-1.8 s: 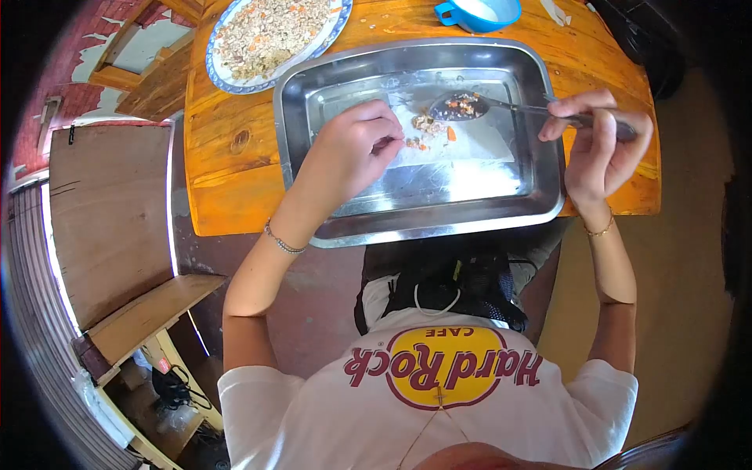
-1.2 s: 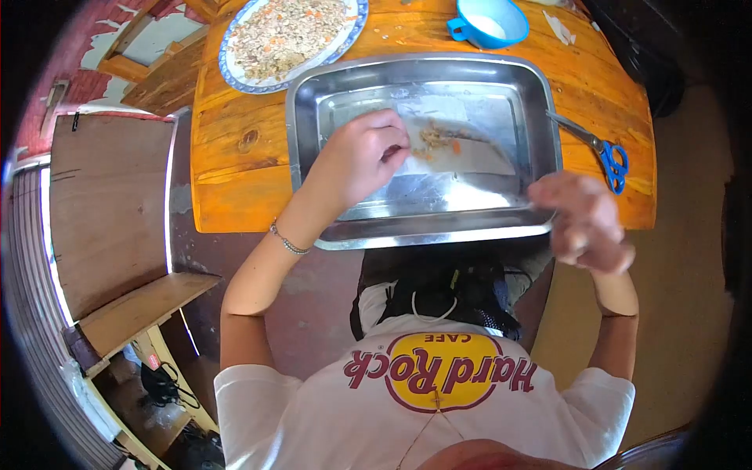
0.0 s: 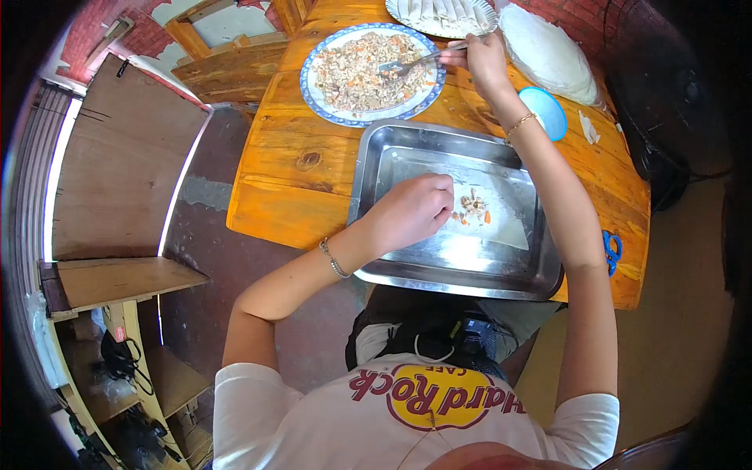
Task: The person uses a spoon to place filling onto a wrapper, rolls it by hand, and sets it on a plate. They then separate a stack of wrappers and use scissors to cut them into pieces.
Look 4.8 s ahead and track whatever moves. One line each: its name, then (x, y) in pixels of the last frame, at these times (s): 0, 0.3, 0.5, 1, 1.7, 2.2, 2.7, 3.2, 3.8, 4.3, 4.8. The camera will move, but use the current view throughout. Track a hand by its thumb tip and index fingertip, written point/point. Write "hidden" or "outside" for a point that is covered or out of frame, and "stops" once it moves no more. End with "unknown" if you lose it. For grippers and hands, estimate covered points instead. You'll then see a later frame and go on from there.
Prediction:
metal spoon: (423, 60) (432, 50) (452, 51) (530, 178) (544, 200) (525, 191) (540, 193) (533, 185) (545, 193) (535, 203) (535, 199)
right hand: (466, 33)/(462, 32) (482, 30)/(474, 30) (518, 35)/(508, 34) (570, 137)/(562, 143) (589, 180)/(586, 185) (576, 169)/(569, 175) (590, 169)/(584, 176) (581, 163)/(577, 170) (594, 172)/(590, 179) (578, 183)/(577, 189) (572, 181)/(572, 189)

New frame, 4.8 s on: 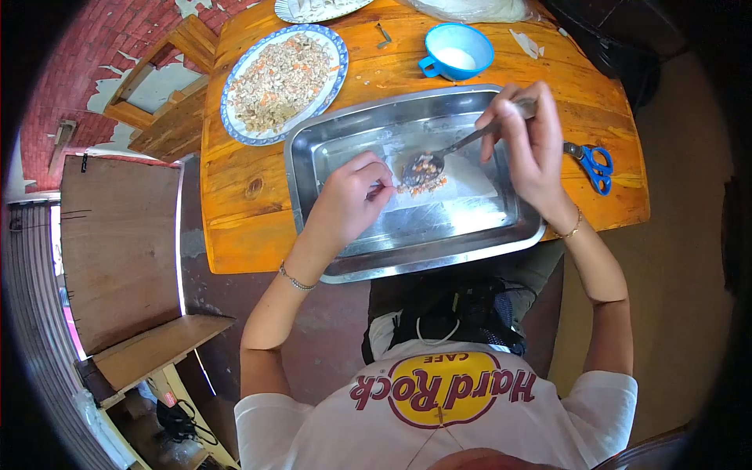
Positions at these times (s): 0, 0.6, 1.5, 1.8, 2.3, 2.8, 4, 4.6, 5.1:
metal spoon: (463, 142) (484, 131) (486, 127) (475, 136) (467, 166) (476, 160) (300, 39) (302, 54) (282, 43)
left hand: (389, 190)/(387, 184) (390, 189)/(388, 183) (394, 189)/(394, 183) (394, 189)/(395, 183) (394, 189)/(393, 182) (395, 189)/(396, 183) (392, 191)/(394, 184) (371, 196)/(370, 184) (373, 201)/(372, 189)
right hand: (499, 106)/(506, 114) (532, 91)/(531, 100) (533, 85)/(533, 84) (513, 110)/(518, 112) (491, 162)/(506, 154) (495, 163)/(510, 157) outside (333, 15)/(331, 21) (276, 6)/(281, 5)

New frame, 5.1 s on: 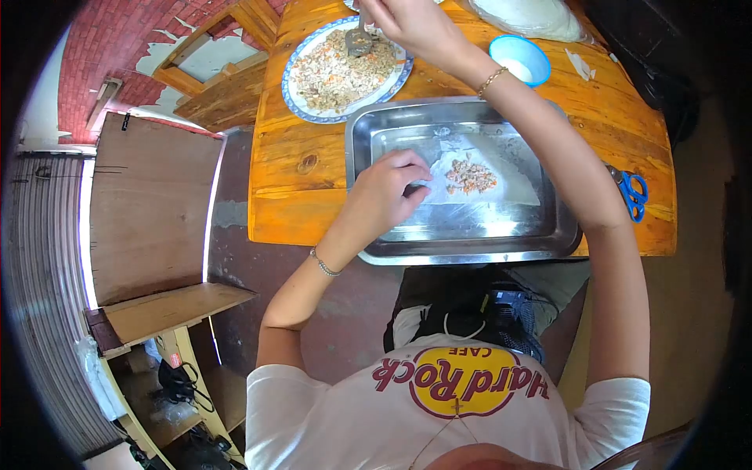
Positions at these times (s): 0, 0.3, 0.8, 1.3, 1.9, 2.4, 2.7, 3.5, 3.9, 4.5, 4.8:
metal spoon: (362, 29) (376, 34) (379, 42) (377, 37) (407, 34) (509, 140) (507, 181) (527, 97) (463, 81) (506, 109) (500, 115)
right hand: outside outside outside outside outside (541, 98)/(533, 100) (525, 199)/(527, 186) (583, 62)/(563, 58) (485, 5)/(468, 17) (528, 50)/(514, 61) (520, 56)/(506, 68)

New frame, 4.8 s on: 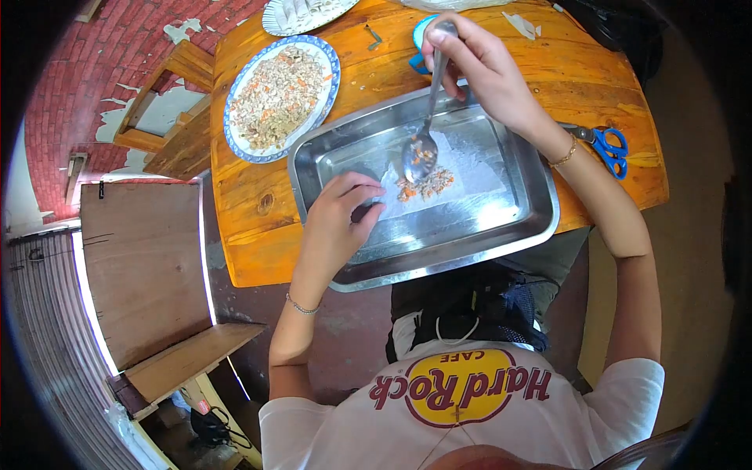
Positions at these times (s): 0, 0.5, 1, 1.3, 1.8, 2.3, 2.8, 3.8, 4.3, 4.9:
metal spoon: (430, 112) (445, 117) (288, 44) (284, 56) (316, 39) (433, 132) (438, 170) (457, 133) (454, 121) (327, 61)
right hand: (435, 39)/(424, 56) (455, 39)/(446, 55) outside (285, 15)/(287, 17) outside (443, 78)/(430, 78) (475, 181)/(459, 162) (471, 86)/(461, 84) (466, 56)/(455, 63) outside

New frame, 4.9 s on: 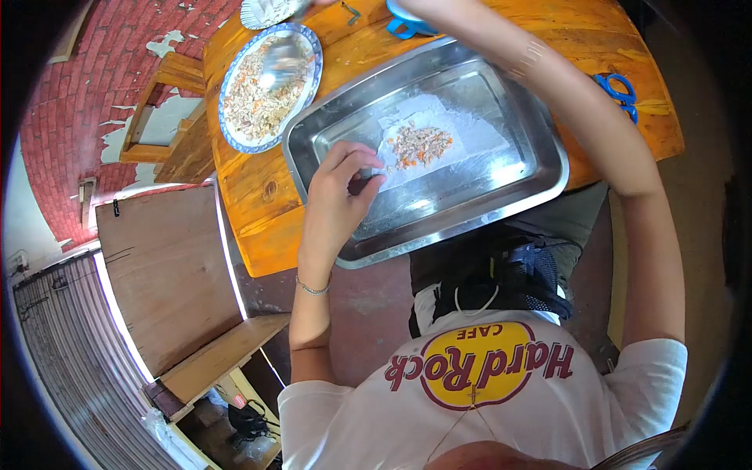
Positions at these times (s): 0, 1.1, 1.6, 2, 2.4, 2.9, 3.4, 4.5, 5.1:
metal spoon: (290, 41) (247, 96) hidden hidden hidden hidden hidden hidden hidden
left hand: (381, 180)/(380, 160) (380, 186)/(365, 185) (390, 168)/(379, 164) (409, 151)/(406, 141) (414, 162)/(416, 148) (410, 161)/(409, 144) (418, 178)/(421, 157) (411, 170)/(416, 155) (403, 157)/(397, 152)
right hand: outside (479, 131)/(486, 117) (478, 126)/(482, 117) (476, 122)/(474, 116) (459, 134)/(452, 133) (428, 132)/(425, 125) (437, 148)/(432, 138) (453, 163)/(447, 151) (435, 143)/(431, 135)

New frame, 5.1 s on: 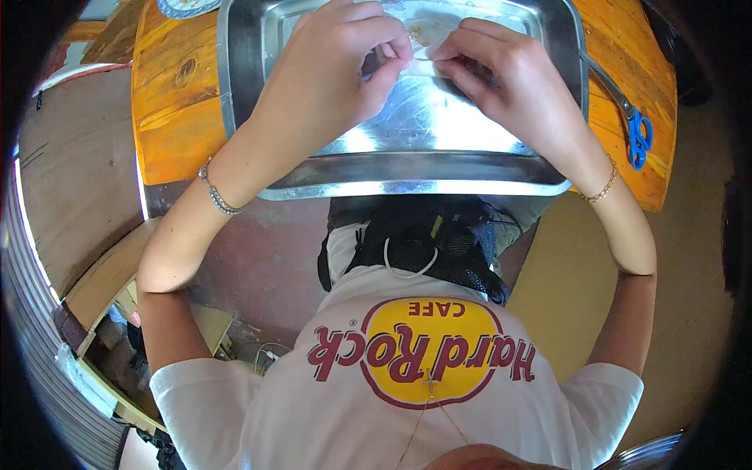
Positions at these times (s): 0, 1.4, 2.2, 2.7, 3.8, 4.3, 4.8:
thin white spring roll wrapper: (423, 52) (423, 48) (419, 39) (422, 36) (413, 22) (434, 20) hidden
left hand: (397, 66)/(393, 56) (396, 53)/(398, 45) (397, 63)/(408, 44) (392, 31)/(405, 16) (386, 31)/(407, 7) (392, 49)/(424, 16) (398, 42)/(422, 20)
right hand: (447, 67)/(447, 55) (453, 50)/(446, 43) (467, 67)/(452, 46) (457, 61)/(443, 37) (457, 26)/(447, 14) (454, 17)/(449, 11) outside

